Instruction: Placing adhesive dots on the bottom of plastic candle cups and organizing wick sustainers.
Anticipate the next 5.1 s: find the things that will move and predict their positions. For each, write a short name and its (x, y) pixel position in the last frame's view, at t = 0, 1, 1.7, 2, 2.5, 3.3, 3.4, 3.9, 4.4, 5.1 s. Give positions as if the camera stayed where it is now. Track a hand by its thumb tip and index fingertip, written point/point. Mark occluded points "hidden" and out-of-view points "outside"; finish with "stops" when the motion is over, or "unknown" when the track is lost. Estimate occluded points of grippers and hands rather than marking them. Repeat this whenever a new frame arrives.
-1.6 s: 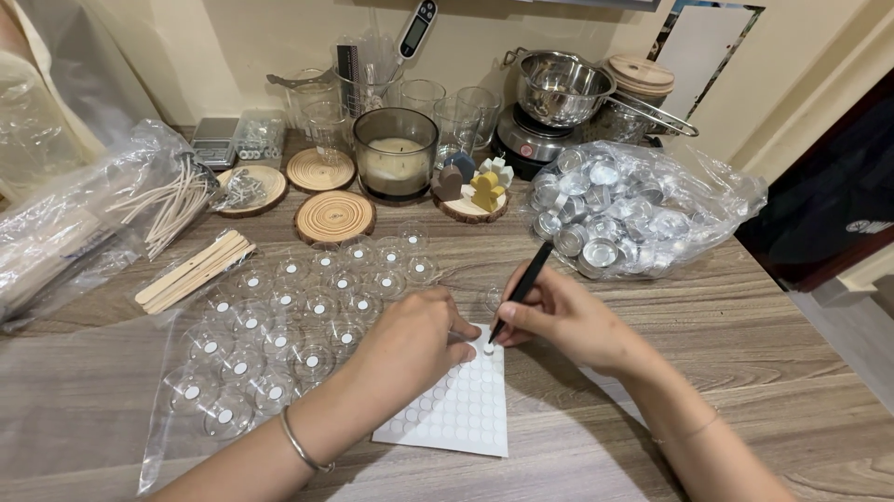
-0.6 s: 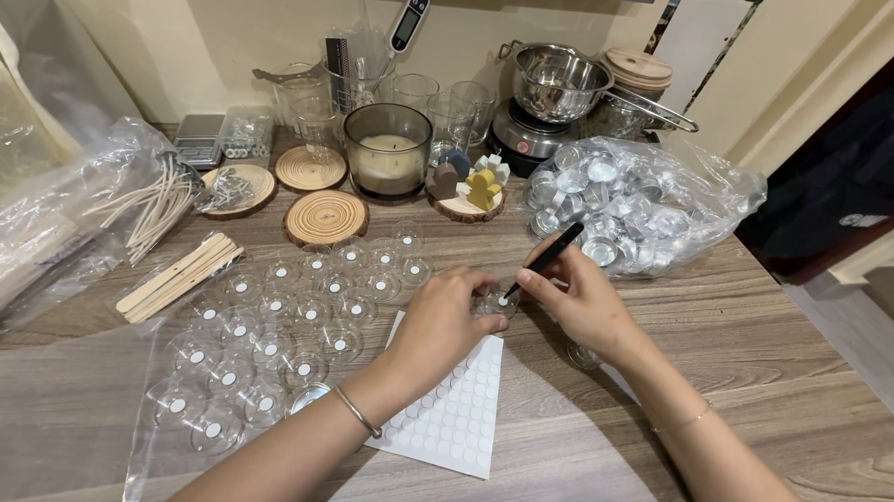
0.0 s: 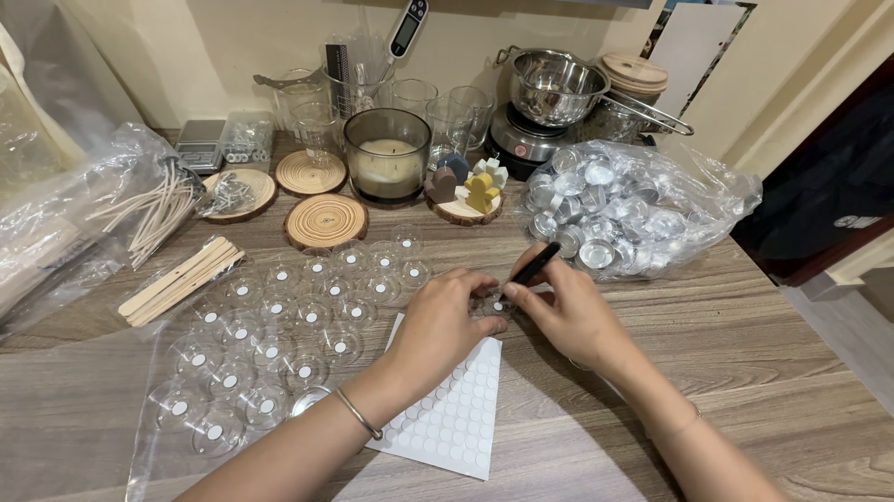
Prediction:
black tweezers: (531, 268) (628, 216) (572, 241) (513, 290) (511, 306) (502, 249) (497, 255) (491, 256) (482, 271) (487, 271)
white sheet of adhesive dots: (444, 399) (444, 399) (444, 399) (436, 414) (437, 414) (427, 404) stops
clear plastic candle cup: (492, 304) (435, 279) (412, 284) (402, 286) stops
clear plastic candle cup: (581, 353) (581, 353) (455, 300) (449, 302) stops
left hand: (503, 328)/(491, 285) (459, 307)/(460, 255) (449, 317)/(454, 299) (480, 403)/(470, 348) (481, 405)/(473, 349) (455, 322)/(439, 253) (455, 325)/(445, 272) stops
right hand: (507, 288)/(518, 280) (609, 212)/(603, 215) (544, 248)/(545, 253) (496, 312)/(494, 309) (497, 331)/(494, 325) (482, 262)/(484, 265) (474, 274)/(480, 266) (467, 274)/(475, 265) (461, 290)/(466, 283) (462, 291)/(468, 283)

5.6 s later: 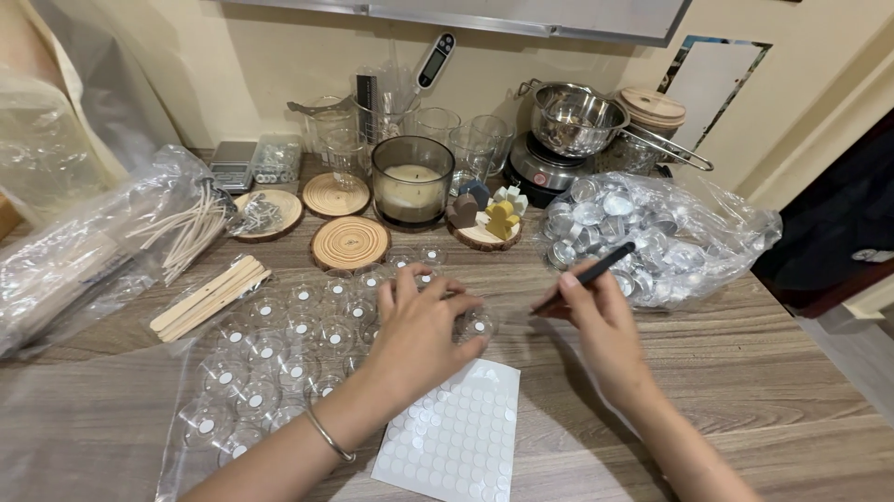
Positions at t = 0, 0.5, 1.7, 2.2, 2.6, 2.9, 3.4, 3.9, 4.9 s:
black tweezers: (587, 276) (516, 346) (554, 294) (598, 251) (537, 206) (332, 211) (482, 168) (545, 229) (571, 350)
white sheet of adhesive dots: (451, 430) (457, 420) (469, 332) (523, 219) (432, 208) (255, 263) (407, 182) (468, 227) (523, 265)
small clear bag of wick sustainers: (260, 215) (260, 215) (305, 180) (373, 241) (266, 180) (112, 145) (365, 312) (476, 395) (476, 395)
flat clear plastic bag: (98, 430) (98, 430) (98, 430) (98, 430) (98, 430) (98, 430) (98, 430) (98, 430) (82, 466)
left hand: (481, 348)/(475, 299) (419, 294)/(417, 263) (281, 213)/(297, 209) (337, 249)/(359, 233) (246, 198)/(261, 202) (71, 150)/(92, 128) (348, 297)/(355, 281) (433, 324)/(434, 300) (136, 383)/(135, 371)
right hand: (565, 280)/(556, 295) (505, 362)/(500, 338) (519, 295)/(525, 300) (562, 240)/(573, 243) (485, 211)/(480, 215) (302, 243)/(315, 245) (455, 186)/(457, 190) (514, 231)/(515, 233) (557, 282)/(558, 265)

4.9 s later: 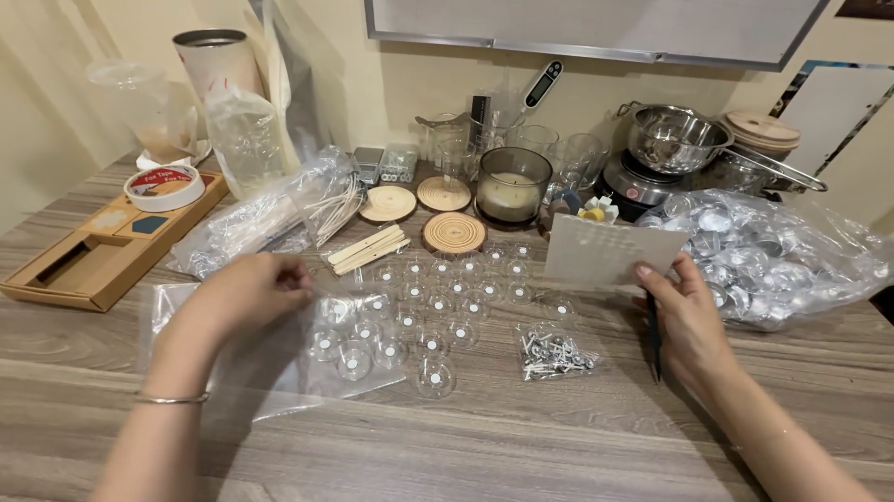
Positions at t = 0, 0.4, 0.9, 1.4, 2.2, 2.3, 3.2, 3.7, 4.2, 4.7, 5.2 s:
black tweezers: (652, 332) (639, 349) stops
white sheet of adhesive dots: (612, 254) (628, 255) (644, 238) (560, 276) (557, 188) (553, 197) (628, 203) (617, 225) (589, 169) (599, 194) (664, 129)
flat clear plastic bag: (272, 349) (270, 329) (330, 185) (505, 208) (553, 212) (563, 223) (564, 236) (535, 213) (510, 211) (558, 224) (551, 235)
clear plastic candle cup: (323, 344) (320, 343) (291, 333) stops
clear plastic candle cup: (352, 363) (350, 361) (344, 331) (344, 331) (344, 331) (344, 331) (344, 331) (344, 331) hidden hidden hidden
left hand: (306, 301)/(304, 295) (298, 283)/(298, 281) (273, 104)/(274, 110) (445, 222)/(450, 224) (556, 236)/(550, 234) (559, 236)/(550, 236) (447, 233)/(455, 239) (419, 184)/(439, 189) (509, 187)/(513, 195) (516, 217)/(521, 198) (507, 219)/(534, 197)
right hand: (644, 272)/(645, 259) (659, 271)/(658, 262) (674, 261)/(736, 202) (599, 283)/(564, 280) (565, 207)/(554, 219) (564, 221)/(549, 228) (649, 200)/(632, 209) (633, 234)/(625, 235) (581, 209)/(579, 193) (600, 206)/(594, 199) (653, 191)/(632, 166)

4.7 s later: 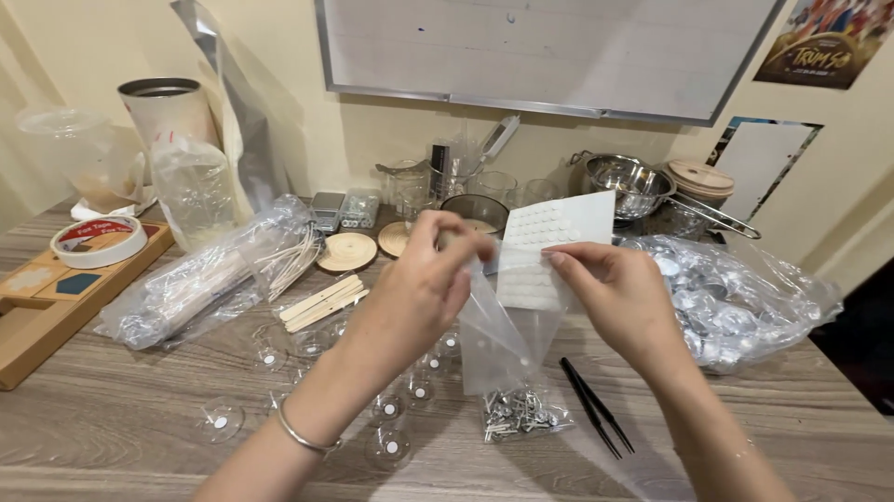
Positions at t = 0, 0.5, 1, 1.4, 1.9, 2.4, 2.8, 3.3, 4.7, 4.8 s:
white sheet of adhesive dots: (555, 248) (608, 199) (565, 246) (533, 243) (540, 256) (541, 285) (518, 288) (478, 331) (517, 334) (528, 325)
flat clear plastic bag: (503, 318) (485, 334) (486, 302) (482, 306) (515, 287) (512, 356) (486, 348) (472, 339) (513, 325) (522, 318)
left hand: (472, 276)/(477, 257) (463, 278)/(491, 254) (502, 223)/(496, 220) (500, 256)/(487, 232) (528, 266)/(499, 199) (487, 236)/(494, 272) (487, 229)/(503, 252) (492, 215)/(523, 216) (495, 265)/(478, 232) (504, 278)/(495, 246)
right hand: (556, 262)/(551, 253) (602, 259)/(582, 232) (580, 262)/(557, 258) (535, 286)/(515, 272) (560, 278)/(546, 272) (570, 294)/(561, 184) (560, 251)/(553, 248) (532, 287)/(527, 279) (559, 251)/(545, 230) (561, 238)/(548, 212)

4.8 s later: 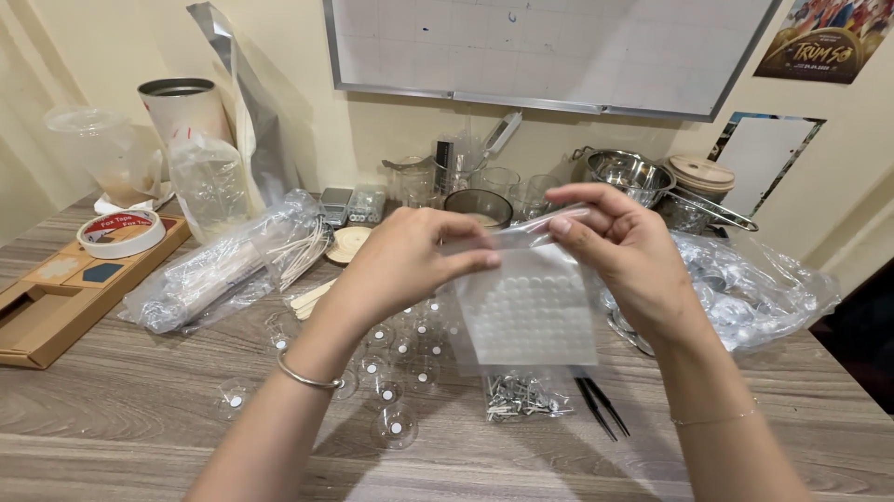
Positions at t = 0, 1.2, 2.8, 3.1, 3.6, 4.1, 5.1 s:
white sheet of adhesive dots: (525, 307) (163, 393) (178, 394) stops
flat clear plastic bag: (520, 300) (165, 390) (177, 390) stops
left hand: (502, 262)/(494, 233) (131, 356)/(117, 344) unknown
right hand: (556, 225)/(544, 201) (503, 278)/(496, 281) (526, 265)/(522, 267) (504, 275)/(501, 275) (524, 293)/(523, 288) (535, 308)/(536, 303) (511, 353)/(515, 323)

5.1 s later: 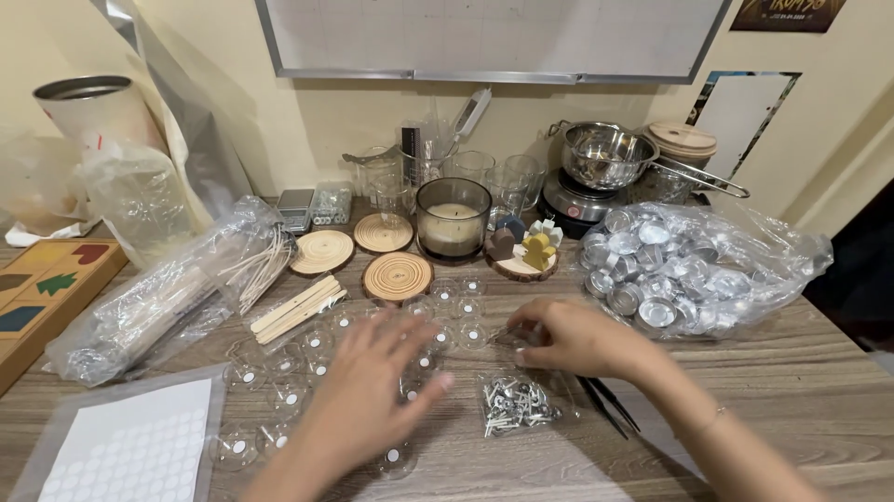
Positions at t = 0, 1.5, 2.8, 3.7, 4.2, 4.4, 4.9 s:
small clear bag of wick sustainers: (521, 403) (501, 407) (459, 391) (469, 393) (486, 398) (487, 406) (485, 368)
left hand: (446, 372)/(429, 315) (483, 417)/(473, 368) (500, 404)/(428, 326) (453, 406)/(455, 340) (469, 404)/(475, 379) (456, 410)/(474, 396) (443, 367)/(451, 362)
right hand: (510, 355)/(510, 320) (527, 398)/(530, 396) (514, 395)/(474, 385) (513, 394)/(488, 383) (516, 388)/(504, 368) (557, 364)/(545, 342) (567, 325)/(560, 309)

